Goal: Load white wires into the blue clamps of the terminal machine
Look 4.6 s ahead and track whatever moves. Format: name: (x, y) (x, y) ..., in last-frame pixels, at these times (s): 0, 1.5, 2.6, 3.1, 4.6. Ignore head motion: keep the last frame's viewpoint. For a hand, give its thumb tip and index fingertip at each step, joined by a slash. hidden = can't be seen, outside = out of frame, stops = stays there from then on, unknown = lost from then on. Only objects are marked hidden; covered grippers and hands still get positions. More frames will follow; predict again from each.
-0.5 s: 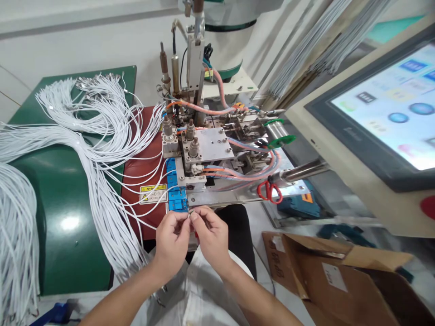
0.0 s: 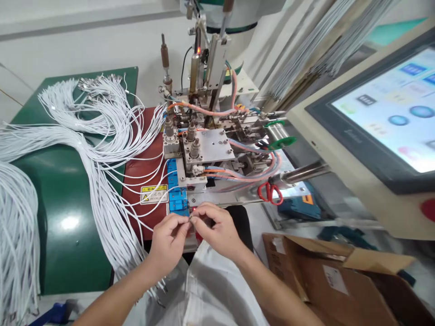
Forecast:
white wire: (148, 227) (146, 226) (184, 212) (179, 205) (169, 189)
left hand: (186, 223)/(191, 225) (185, 215)/(183, 206) (181, 219)/(181, 209) (171, 208)/(177, 208) (156, 217)/(168, 209)
right hand: (195, 217)/(193, 222) (193, 210)/(190, 216) (194, 206)/(193, 211) (194, 204)/(192, 209) (207, 194)/(204, 206)

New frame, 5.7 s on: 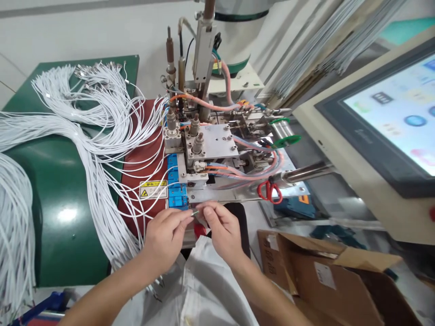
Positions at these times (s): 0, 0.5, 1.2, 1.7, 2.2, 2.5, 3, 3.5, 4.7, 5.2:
white wire: (192, 214) (187, 213) (185, 211) (187, 213) (186, 212) (184, 210) (180, 203) stops
left hand: (187, 218)/(193, 214) (184, 215)/(189, 216) (182, 214)/(187, 215) (183, 218)/(189, 218) (183, 217)/(186, 206) (181, 214)/(182, 203) (169, 206)/(177, 205) (169, 203)/(177, 203) stops
right hand: (203, 209)/(196, 212) (193, 211)/(189, 214) (190, 211)/(188, 216) (194, 213)/(191, 220) (190, 210)/(189, 217) (191, 211)/(188, 213) (194, 201)/(191, 206) (193, 201)/(192, 206) (193, 201)/(193, 207) (191, 195)/(192, 204)

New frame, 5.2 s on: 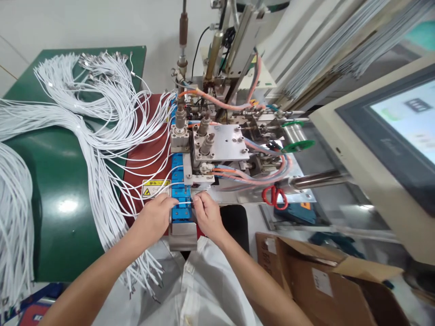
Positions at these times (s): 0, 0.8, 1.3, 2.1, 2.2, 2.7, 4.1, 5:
white wire: (183, 202) (178, 192) (174, 185) stops
white wire: hidden hidden (134, 209) (202, 213) (199, 213) (195, 215) (194, 214) (190, 216)
left hand: (169, 205)/(180, 204) (165, 213)/(178, 201) (156, 245)/(152, 252) (190, 219)/(199, 210) (191, 215)/(196, 211) (189, 214)/(193, 217) (188, 216)/(194, 212) (185, 215)/(189, 212)
right hand: (196, 196)/(195, 206) (217, 191)/(210, 200) (223, 200)/(217, 213) (214, 213)/(207, 208) (204, 217)/(200, 215) (200, 214)/(197, 218) stops

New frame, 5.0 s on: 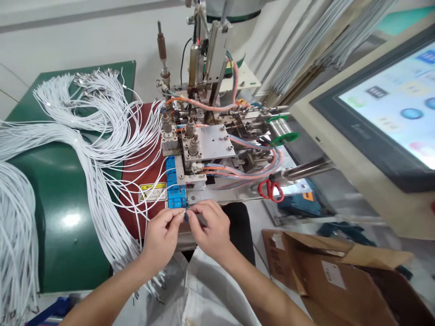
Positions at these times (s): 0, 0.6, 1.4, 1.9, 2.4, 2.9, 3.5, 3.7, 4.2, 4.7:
white wire: (184, 215) (179, 203) (178, 203) (169, 187) stops
white wire: hidden hidden hidden hidden (149, 199) (192, 214) (188, 209) (187, 208) (187, 218) (185, 211)
left hand: (180, 215)/(185, 212) (168, 206)/(174, 205) (168, 209)/(175, 206) (153, 230)/(161, 232) (166, 241)/(158, 245) (188, 217)/(196, 212) (186, 212)/(191, 210) (185, 212)/(188, 211) (184, 221)/(188, 230) (183, 214)/(186, 214)
right hand: (191, 211)/(189, 215) (191, 202)/(191, 207) (190, 197)/(194, 209) (212, 194)/(206, 206) (214, 202)/(209, 215) (200, 214)/(195, 216) (194, 211)/(191, 211) (193, 208)/(189, 210) (195, 217)/(190, 221) (192, 213)/(188, 217)

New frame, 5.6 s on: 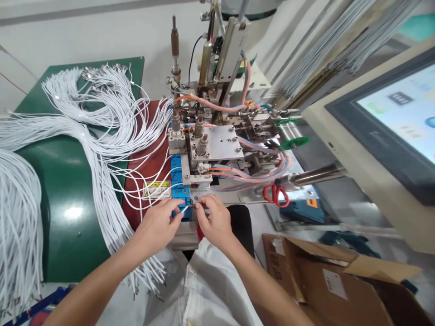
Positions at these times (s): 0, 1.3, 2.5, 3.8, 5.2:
left hand: (181, 212)/(188, 204) (176, 205)/(183, 204) (171, 205)/(180, 206) (172, 211)/(186, 204) (171, 206)/(189, 201)
right hand: (199, 204)/(195, 209) (197, 203)/(195, 208) (196, 199)/(194, 206) (195, 196)/(197, 208) (195, 195)/(196, 207)

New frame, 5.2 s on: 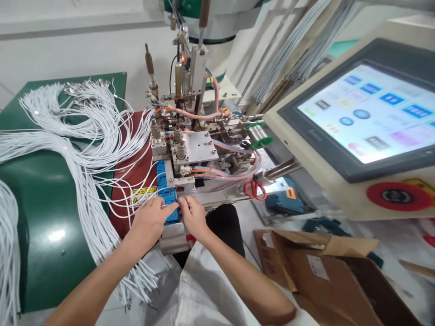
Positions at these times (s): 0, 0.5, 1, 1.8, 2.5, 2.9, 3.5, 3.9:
white wire: (172, 206) (171, 206) (169, 206) (169, 206) (168, 207) (160, 206) (158, 193) (158, 193)
white wire: hidden hidden hidden hidden hidden hidden (173, 252) (175, 225)
left hand: (160, 211)/(176, 204) (158, 212)/(174, 204) (155, 216)/(163, 209) (154, 217)/(164, 210) (153, 218)/(162, 210) (129, 223)/(150, 212) (166, 246)/(170, 240) (170, 228)/(174, 222)
right hand: (181, 198)/(183, 210) (186, 194)/(185, 208) (180, 196)/(184, 209) (181, 196)/(185, 208) (191, 192)/(191, 206) (203, 193)/(201, 207) (201, 208)/(199, 221) (186, 230)/(180, 225)

